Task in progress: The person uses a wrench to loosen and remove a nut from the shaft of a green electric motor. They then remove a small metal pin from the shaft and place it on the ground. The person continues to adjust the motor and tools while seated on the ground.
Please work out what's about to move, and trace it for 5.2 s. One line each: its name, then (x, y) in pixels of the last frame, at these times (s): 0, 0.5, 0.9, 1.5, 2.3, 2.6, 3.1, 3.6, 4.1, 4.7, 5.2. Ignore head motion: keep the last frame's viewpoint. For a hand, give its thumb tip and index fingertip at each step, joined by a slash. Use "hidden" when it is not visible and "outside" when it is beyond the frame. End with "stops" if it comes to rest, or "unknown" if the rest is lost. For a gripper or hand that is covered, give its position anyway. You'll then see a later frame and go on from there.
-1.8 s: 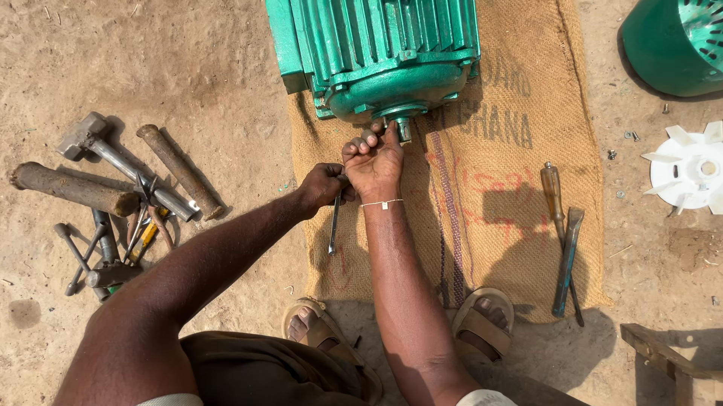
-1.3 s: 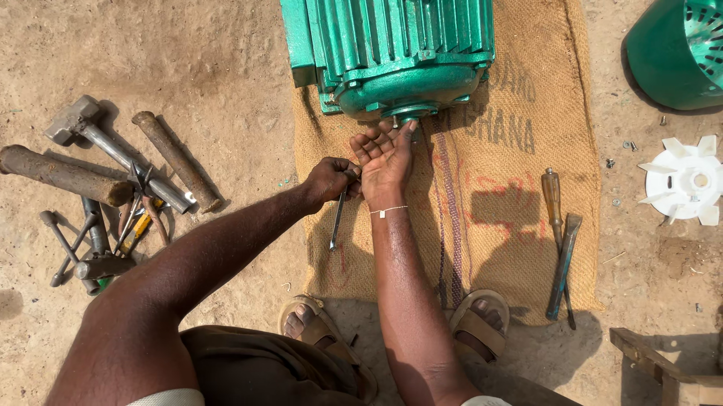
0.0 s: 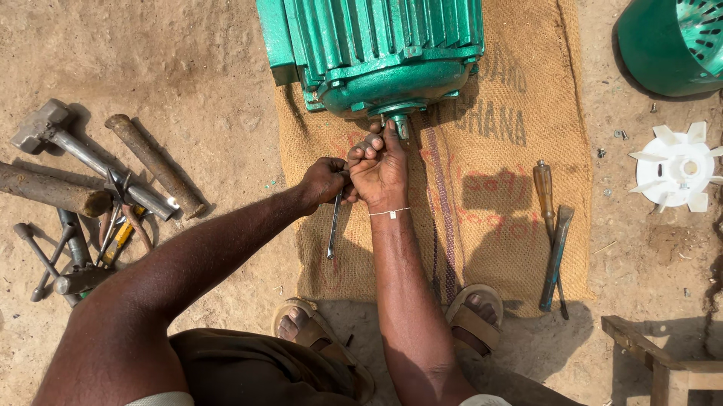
silver ring wrench: (334, 221) (335, 219) (338, 215) (340, 219) (419, 164) (419, 142) (466, 119) (463, 113) (464, 114) (401, 130) (398, 175)
long thin metal bolt: (383, 122) (381, 118) (381, 121) (399, 156) hidden hidden hidden hidden hidden hidden hidden
left hand: (351, 174)/(355, 180) (350, 167)/(353, 176) (354, 166)/(358, 175) (355, 170)/(358, 178) (438, 170)/(433, 161) (393, 128)/(422, 78) (422, 95)/(449, 67) (411, 116)/(436, 71) (410, 117)/(426, 79) (403, 110)/(429, 69) (365, 137)/(419, 93)
right hand: (394, 122)/(377, 128) (381, 123)/(372, 120) (391, 126)/(377, 131) (397, 168)/(407, 165) (427, 176)/(411, 170) (425, 151)/(423, 142) (453, 123)/(447, 119) (505, 128)/(503, 113) (537, 110)/(505, 111) (381, 125)/(386, 127) (378, 203)/(373, 183)

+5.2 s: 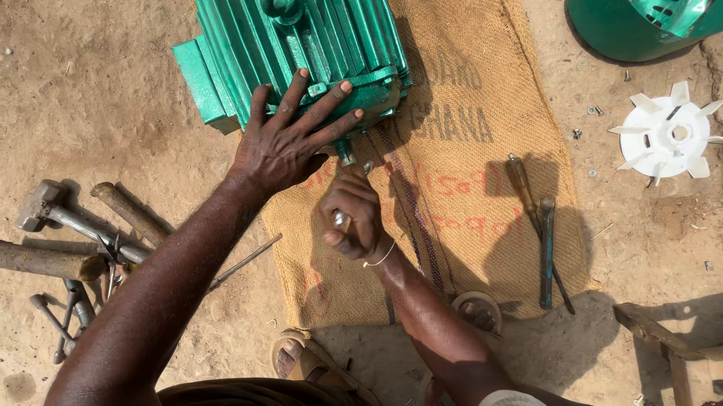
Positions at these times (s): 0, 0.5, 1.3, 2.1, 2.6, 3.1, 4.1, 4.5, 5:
silver ring wrench: (348, 203) (409, 129) (422, 115) (428, 148) (410, 125) (373, 124) (411, 122) (410, 124) (335, 178)
left hand: (322, 166)/(359, 118) (356, 151)/(367, 90) (364, 133)/(370, 96) (355, 157)/(366, 87) (359, 142)/(366, 93) (368, 143)/(359, 85) (365, 141)/(369, 95) (359, 144)/(369, 96) (333, 160)/(359, 98)
right hand: (325, 236)/(330, 213) (483, 112)/(453, 112) (498, 91)/(454, 98) (507, 127)/(472, 136) (478, 106)/(451, 107) (403, 110)/(373, 129) (475, 102)/(449, 98) (481, 98)/(451, 101) (273, 246)/(300, 225)

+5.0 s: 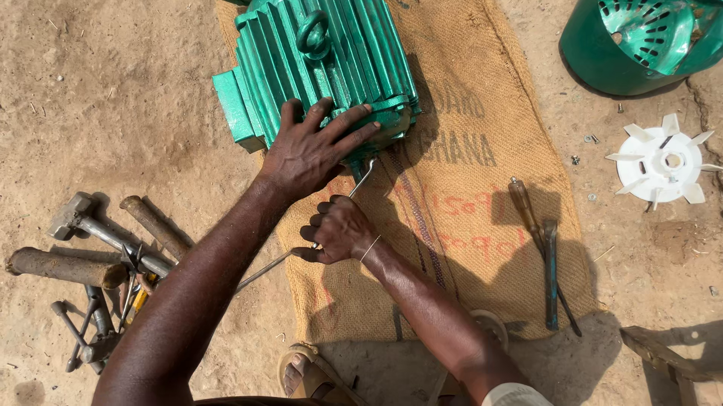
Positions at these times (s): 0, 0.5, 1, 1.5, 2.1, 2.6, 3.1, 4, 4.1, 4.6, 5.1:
silver ring wrench: (350, 196) (428, 153) (418, 149) (429, 137) (340, 188) (408, 176) (412, 145) (352, 213) (355, 215) (412, 151) (342, 193)
left hand: (349, 180)/(375, 124) (377, 170)/(386, 119) (372, 168)/(381, 123) (376, 162)/(383, 118) (345, 175)/(376, 123) (359, 170)/(380, 125) (366, 170)/(384, 122) (351, 168)/(384, 122) (358, 167)/(380, 121) (362, 149)/(377, 118) (366, 137)/(374, 115)
right hand: (290, 259)/(316, 240) (499, 132)/(468, 137) (478, 131)/(453, 132) (466, 118)/(447, 123) (349, 187)/(350, 178) (390, 169)/(385, 175) (417, 129)/(403, 134) (344, 206)/(352, 198) (348, 201)/(359, 196) (420, 133)/(409, 141) (345, 190)/(345, 184)

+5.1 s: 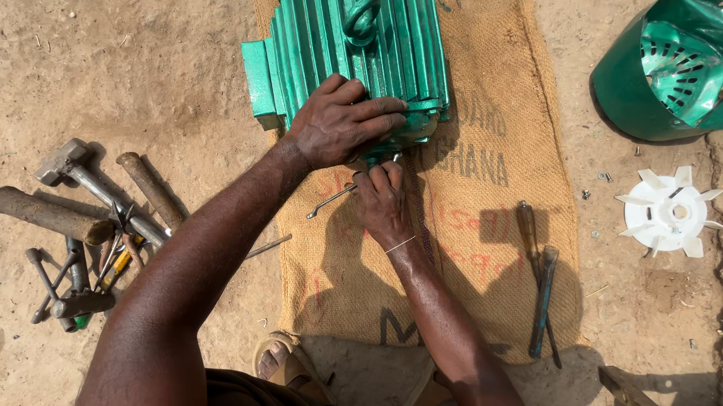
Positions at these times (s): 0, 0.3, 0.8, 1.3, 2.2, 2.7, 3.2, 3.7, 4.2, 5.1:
silver ring wrench: (351, 188) (357, 196) (439, 162) (423, 158) (452, 168) (427, 163) (428, 164) (433, 159) (436, 160) (456, 141)
left hand: (389, 136)/(402, 115) (392, 139)/(394, 116) (393, 136)/(393, 117) (393, 137)/(395, 116) (393, 135)/(391, 118) (394, 135)/(395, 118) (393, 137)/(393, 118) (388, 161)/(409, 113) (400, 153)/(416, 114) (404, 147)/(423, 108)
right hand: (355, 185)/(356, 180) (360, 188)/(362, 188) (449, 148)/(437, 152) (407, 151)/(403, 154) (466, 155)/(453, 156) (444, 146)/(432, 148) (444, 151)/(434, 152) (450, 146)/(438, 147) (450, 140)/(440, 140) (435, 133)/(434, 129)

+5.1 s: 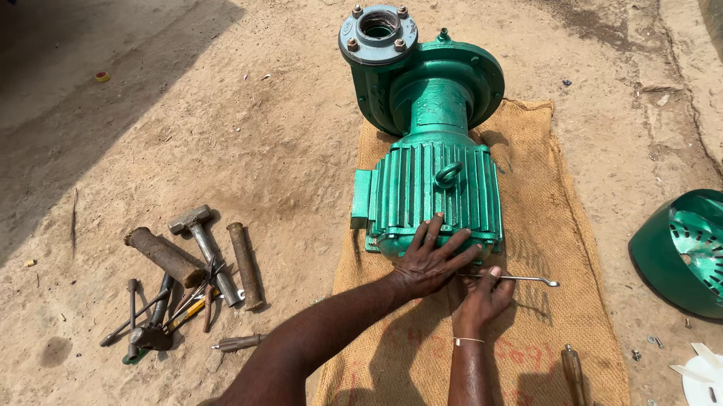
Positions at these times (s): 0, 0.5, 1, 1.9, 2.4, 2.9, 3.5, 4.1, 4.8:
silver ring wrench: (508, 277) (413, 306) (412, 299) (487, 292) (498, 284) (411, 298) (446, 306) (470, 275) (470, 286)
left hand: (462, 271)/(483, 243) (413, 277)/(452, 259) (421, 278)/(457, 256) (445, 281)/(468, 254) (446, 283)/(467, 255) (415, 277)/(456, 256) (418, 270)/(458, 256) (413, 271)/(460, 255) (412, 272)/(461, 255)
right hand: (490, 266)/(489, 263) (399, 297)/(396, 294) (400, 305)/(402, 305) (535, 301)/(512, 284) (541, 288)/(518, 278) (376, 302)/(388, 307) (458, 276)/(452, 280) (450, 274)/(456, 272) (452, 272)/(451, 278)

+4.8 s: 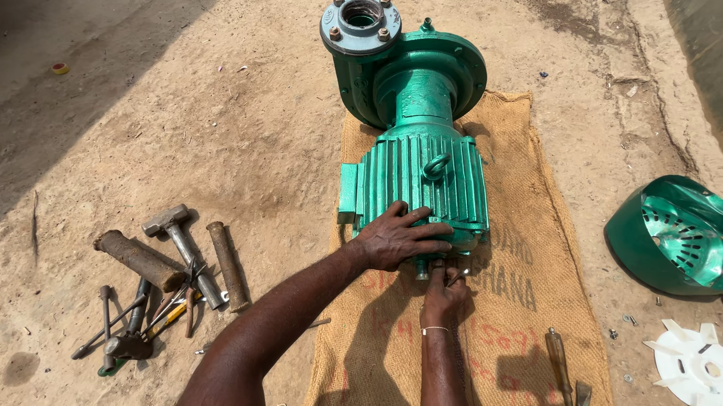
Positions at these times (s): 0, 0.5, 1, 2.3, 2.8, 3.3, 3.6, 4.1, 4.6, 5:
silver ring wrench: (456, 276) (430, 297) (446, 271) (448, 276) (442, 279) (442, 281) (434, 302) (443, 281) (448, 287) (434, 298)

